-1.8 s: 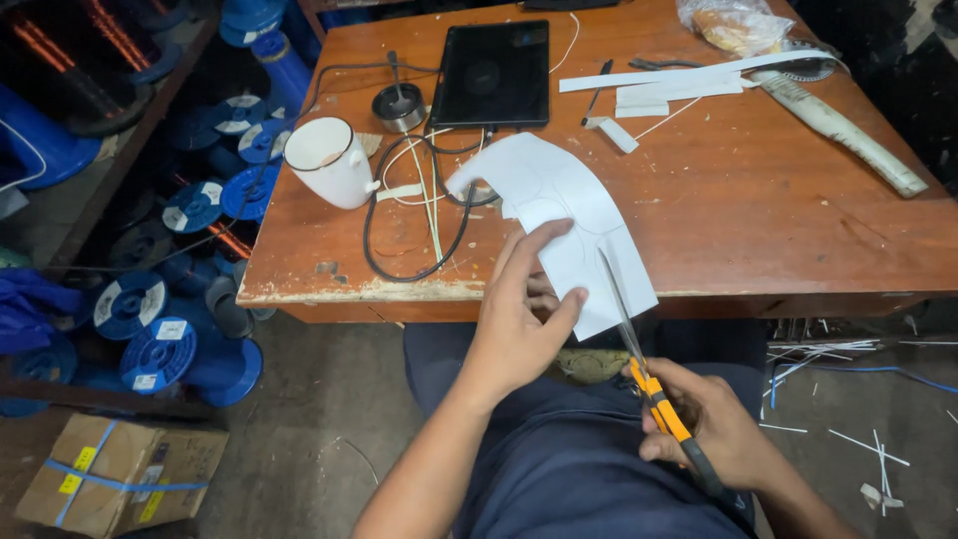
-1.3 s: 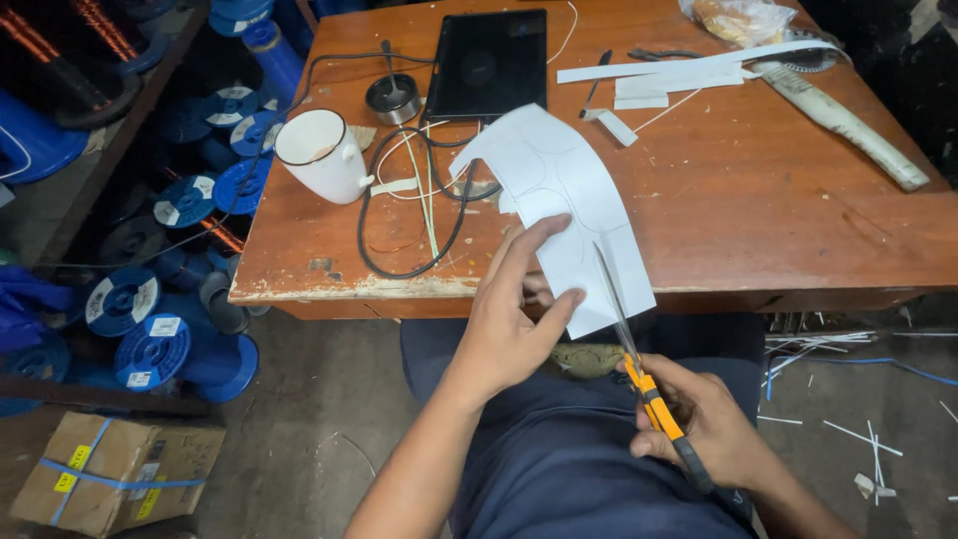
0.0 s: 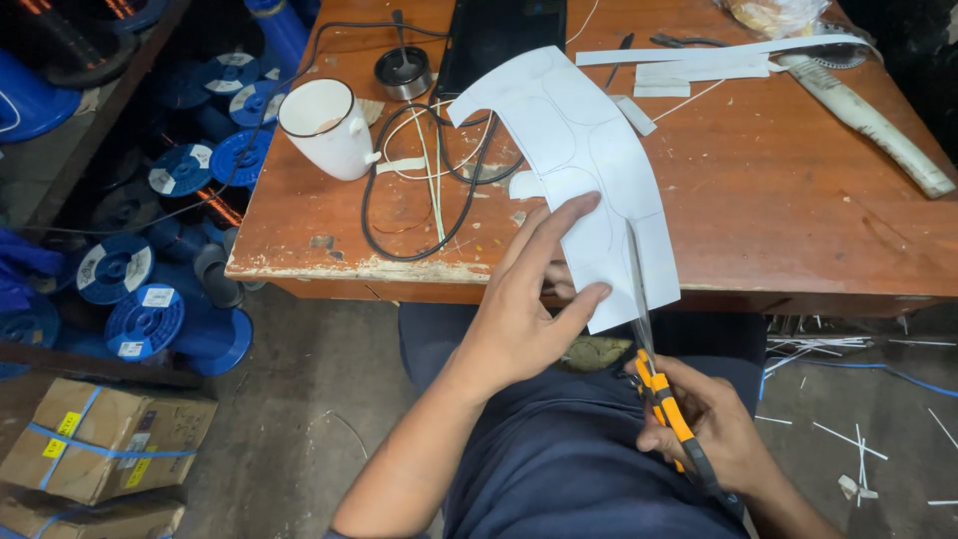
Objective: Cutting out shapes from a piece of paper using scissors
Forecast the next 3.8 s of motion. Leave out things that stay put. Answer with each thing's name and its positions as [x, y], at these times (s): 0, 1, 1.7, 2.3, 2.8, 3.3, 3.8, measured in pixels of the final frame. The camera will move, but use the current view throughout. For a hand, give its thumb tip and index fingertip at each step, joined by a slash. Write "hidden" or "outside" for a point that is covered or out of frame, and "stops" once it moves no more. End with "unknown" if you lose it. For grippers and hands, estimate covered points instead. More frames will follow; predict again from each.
white paper sheet with traced shapes: [581, 180] [588, 179] [651, 228] [609, 189] [665, 249] [608, 166] [611, 164]
left hand: [599, 289]/[591, 205] [603, 287]/[588, 201] [607, 302]/[584, 205] [615, 303]/[590, 190] [631, 336]/[623, 257] [604, 255]/[601, 178] [604, 258]/[602, 172]
right hand: [631, 439]/[627, 373] [625, 435]/[627, 371] [622, 432]/[628, 366] [628, 438]/[627, 360] [627, 417]/[631, 351] [620, 417]/[625, 349] [620, 417]/[623, 357]

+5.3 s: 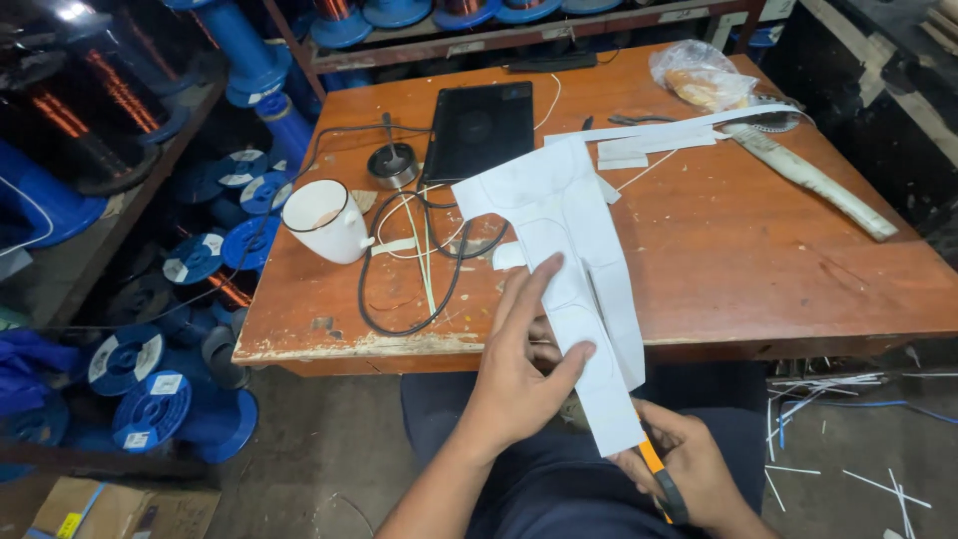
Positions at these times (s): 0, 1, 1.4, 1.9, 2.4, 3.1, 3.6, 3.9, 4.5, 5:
orange and black handled scissors: [647, 446] [641, 429] [645, 430] [644, 433] [652, 425] [644, 417] [638, 409] [638, 414] [653, 443] [668, 403]
white paper sheet with traced shapes: [575, 258] [595, 273] [602, 277] [605, 273] [621, 295] [625, 294] [634, 286] [636, 287] [597, 256] [625, 275]
left hand: [583, 346]/[556, 263] [594, 354]/[567, 267] [603, 363]/[582, 274] [604, 366]/[584, 278] [616, 386]/[602, 296] [617, 386]/[606, 298] [611, 301]/[609, 260] [609, 306]/[604, 266] [550, 277]/[555, 259] [585, 293]/[559, 262]
right hand: [606, 456]/[602, 413] [606, 449]/[600, 407] [635, 473]/[603, 396] [606, 468]/[601, 394] [624, 442]/[604, 398] [616, 448]/[608, 389] [618, 435]/[610, 393] [615, 443]/[602, 401] [655, 510]/[631, 447] [666, 460]/[643, 411]

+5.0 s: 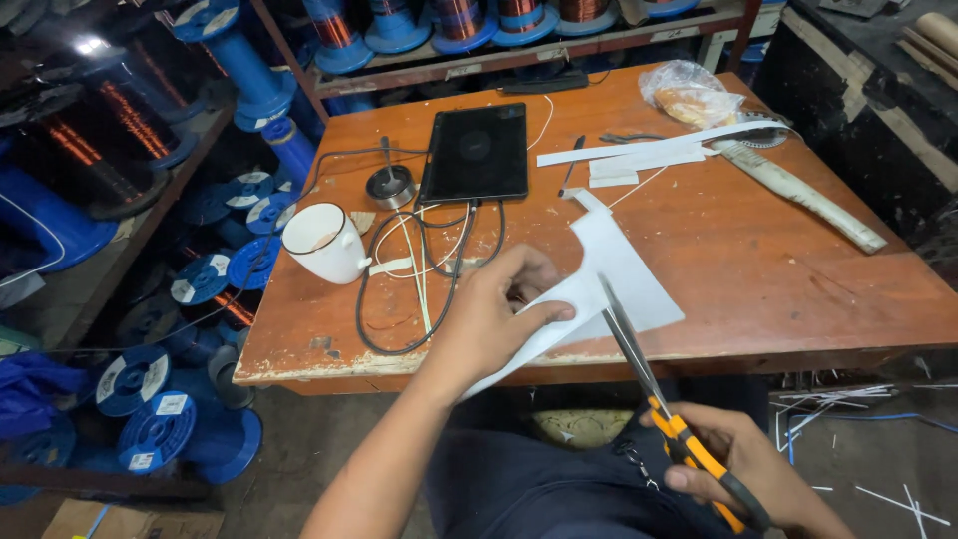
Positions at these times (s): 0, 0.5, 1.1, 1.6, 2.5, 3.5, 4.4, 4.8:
orange and black handled scissors: [665, 419] [658, 367] [660, 353] [660, 347] [722, 316] [629, 426] [618, 406] [617, 406]
white paper sheet with traced shapes: [602, 296] [633, 286] [652, 269] [563, 320] stops
white paper strip with traced curves: hidden hidden hidden [598, 273] [578, 305] [543, 346] [546, 355] [547, 355]
left hand: [575, 311]/[549, 281] [605, 294]/[609, 273] [623, 272]/[634, 251] [620, 266]/[630, 246] [518, 253]/[512, 231] [570, 338]/[576, 346] [581, 348]/[579, 350] [579, 348]/[578, 344]
right hand: [663, 477]/[640, 427] [642, 426]/[640, 378] [640, 394]/[643, 370] [638, 381]/[639, 356] [642, 372]/[677, 297] [610, 505]/[610, 419] [600, 471]/[601, 416] [600, 469]/[599, 420]

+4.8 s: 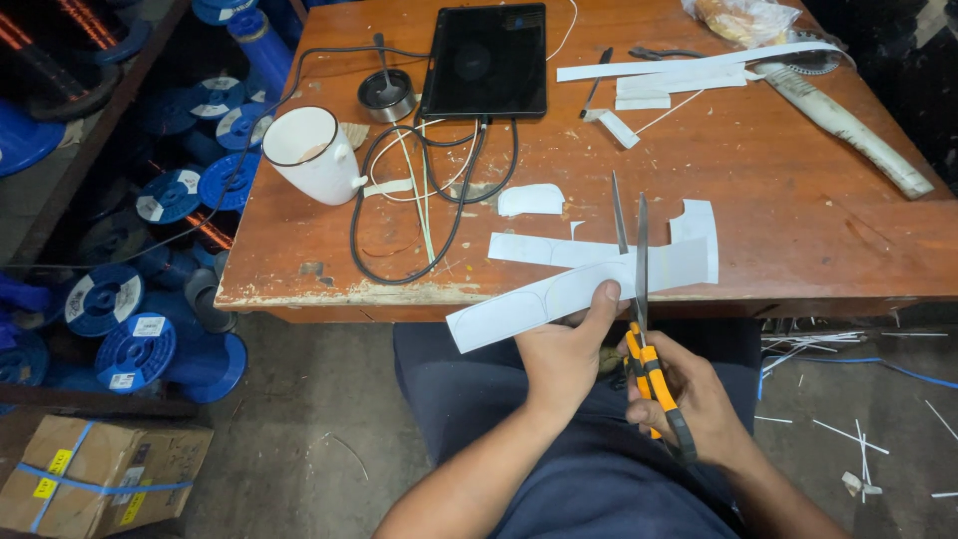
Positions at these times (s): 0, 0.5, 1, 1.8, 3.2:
orange and black handled scissors: [641, 347] [640, 347] [643, 348] [642, 351] [638, 367]
white paper strip with traced curves: [572, 292] [572, 289] [569, 286] [535, 263] [544, 218]
left hand: [609, 285]/[607, 281] [605, 283]/[598, 273] [603, 282]/[594, 267] [594, 280]/[583, 264] [583, 270]/[587, 275]

